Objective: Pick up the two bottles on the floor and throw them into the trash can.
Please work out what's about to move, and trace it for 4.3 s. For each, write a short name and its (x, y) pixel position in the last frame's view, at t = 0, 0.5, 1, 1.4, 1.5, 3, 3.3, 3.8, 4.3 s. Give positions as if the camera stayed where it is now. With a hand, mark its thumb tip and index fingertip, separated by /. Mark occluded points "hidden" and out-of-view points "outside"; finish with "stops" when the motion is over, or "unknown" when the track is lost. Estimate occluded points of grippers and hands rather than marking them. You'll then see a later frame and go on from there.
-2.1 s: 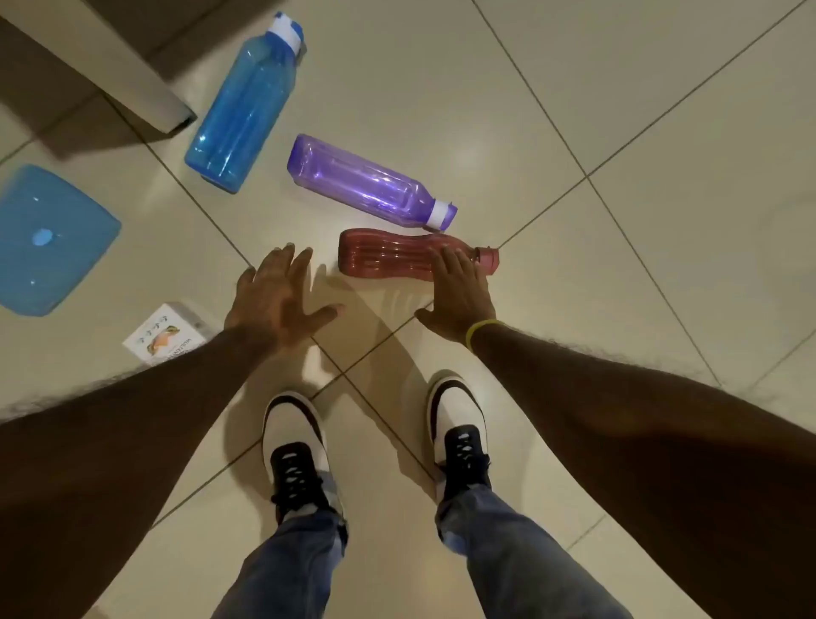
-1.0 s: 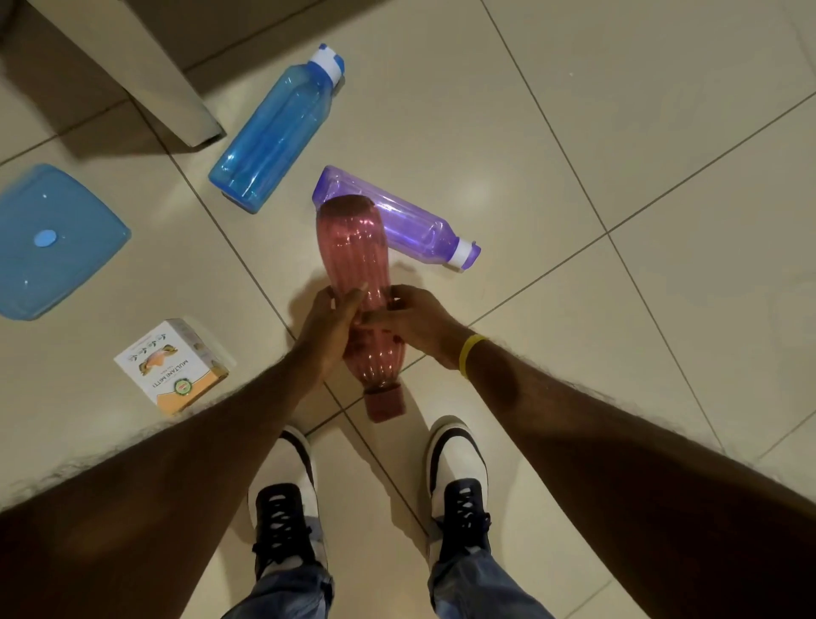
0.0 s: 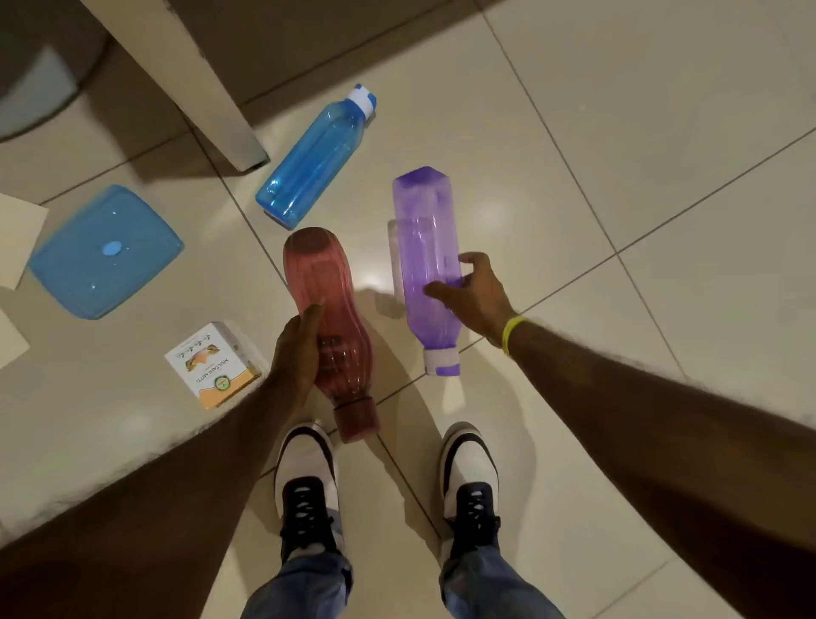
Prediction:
maroon curved plastic bottle: (331, 329) (91, 548) hidden hidden hidden hidden hidden hidden hidden
purple bottle with white flip cap: (428, 265) (553, 368) hidden hidden hidden hidden hidden hidden outside
left hand: (316, 303)/(332, 314) outside/(191, 469) unknown

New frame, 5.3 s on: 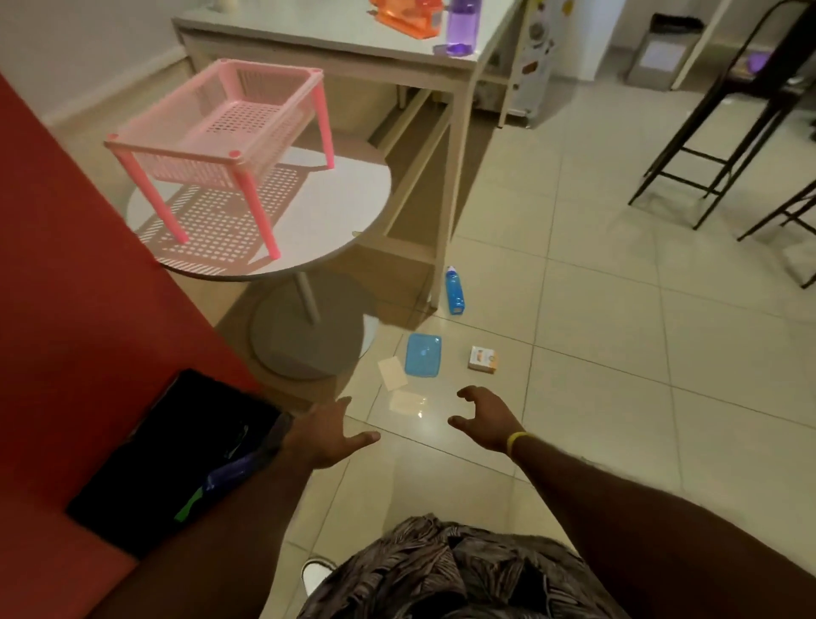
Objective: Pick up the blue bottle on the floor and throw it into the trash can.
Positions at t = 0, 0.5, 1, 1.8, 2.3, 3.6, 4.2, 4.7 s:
left hand: (378, 432)/(348, 396) (524, 400)/(489, 346) (560, 322)/(531, 285) (586, 228)/(549, 210) (590, 198)/(548, 192) (537, 206)/(507, 210) (489, 270)/(466, 267) (471, 286)/(452, 279)
right hand: (449, 420)/(461, 395) (565, 416)/(581, 359) (602, 341)/(624, 298) (641, 239)/(647, 207) (624, 198)/(617, 174) (543, 192)/(522, 177) (500, 256)/(486, 240) (493, 270)/(479, 257)

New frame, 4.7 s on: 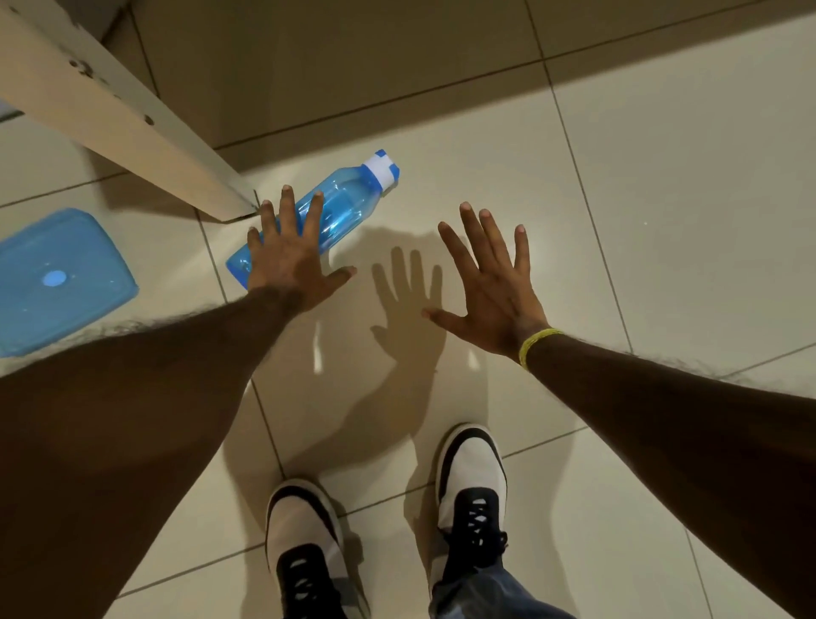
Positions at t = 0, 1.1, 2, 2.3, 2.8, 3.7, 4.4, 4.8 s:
blue bottle with white flip cap: (321, 214) (246, 394) hidden hidden hidden hidden hidden hidden

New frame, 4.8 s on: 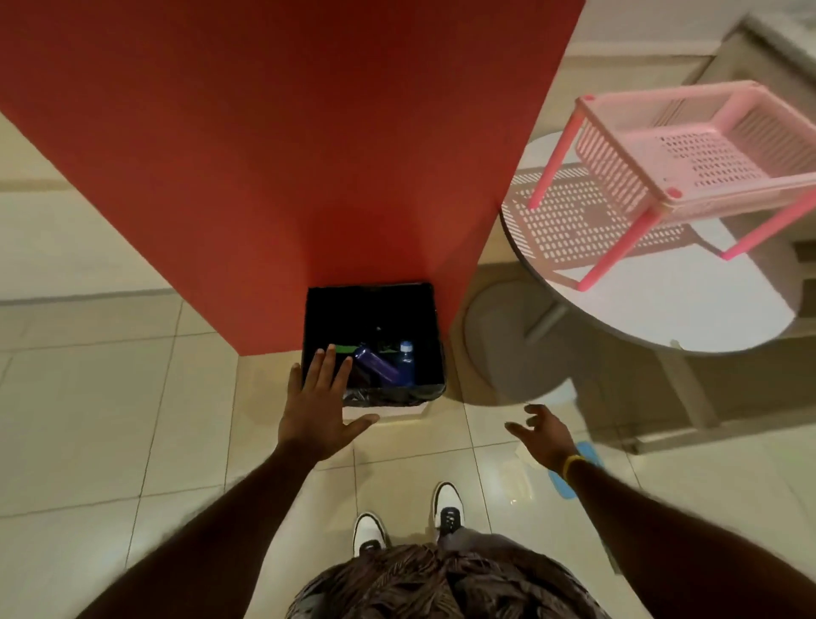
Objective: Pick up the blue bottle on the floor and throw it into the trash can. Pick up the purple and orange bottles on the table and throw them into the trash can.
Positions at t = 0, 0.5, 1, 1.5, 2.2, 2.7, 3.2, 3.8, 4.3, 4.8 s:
left hand: (378, 413)/(346, 358) (442, 439)/(429, 373) (528, 526)/(525, 442) outside outside outside outside outside outside outside
right hand: (507, 429)/(527, 416) (551, 509)/(588, 483) (614, 604)/(689, 577) outside outside outside outside outside outside outside

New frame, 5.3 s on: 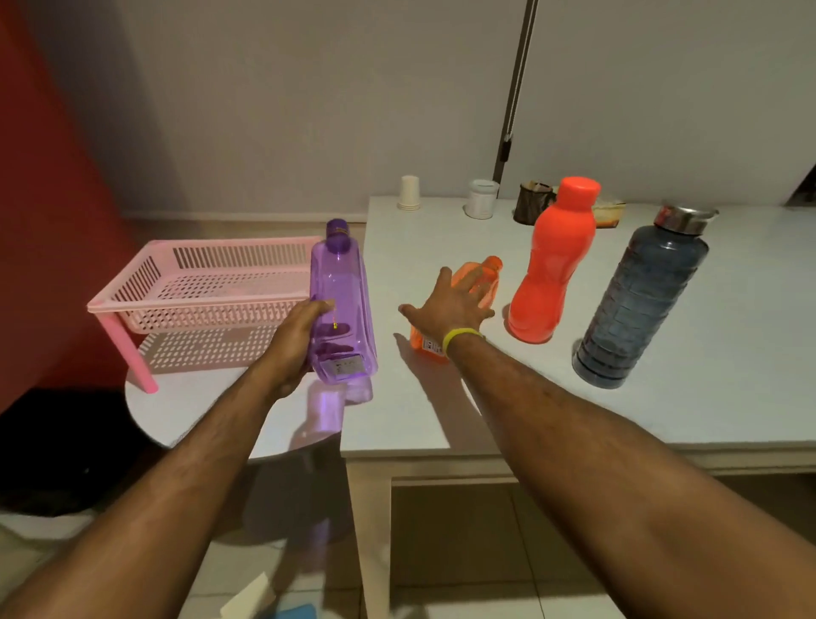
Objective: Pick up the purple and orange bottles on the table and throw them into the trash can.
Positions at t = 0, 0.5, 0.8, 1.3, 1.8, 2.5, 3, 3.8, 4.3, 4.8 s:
tall purple bottle with dark purple cap: (342, 306) (342, 317) (347, 339) (305, 501) outside outside outside outside outside (14, 456)
translucent orange square bottle: (462, 296) (446, 307) (428, 343) (421, 516) outside outside outside outside outside outside
left hand: (332, 306)/(335, 302) (329, 314)/(338, 311) (329, 343)/(339, 338) (262, 582)/(281, 541) outside outside outside outside outside outside
right hand: (404, 309)/(449, 276) (444, 295)/(466, 286) (448, 346)/(442, 337) outside/(456, 539) outside outside outside outside outside outside/(1, 409)

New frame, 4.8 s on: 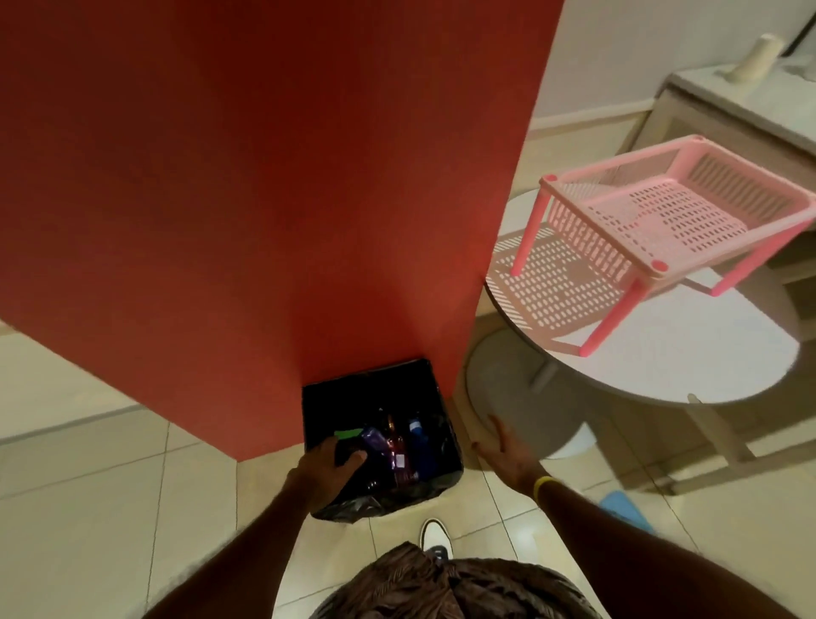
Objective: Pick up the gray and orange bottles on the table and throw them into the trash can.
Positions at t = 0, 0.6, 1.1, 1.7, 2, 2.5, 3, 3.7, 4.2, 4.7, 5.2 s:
left hand: (363, 452)/(339, 439) (467, 526)/(457, 436) outside/(608, 571) outside outside outside outside outside outside outside outside
right hand: (471, 444)/(490, 415) (535, 557)/(598, 498) outside outside outside outside outside outside outside outside outside

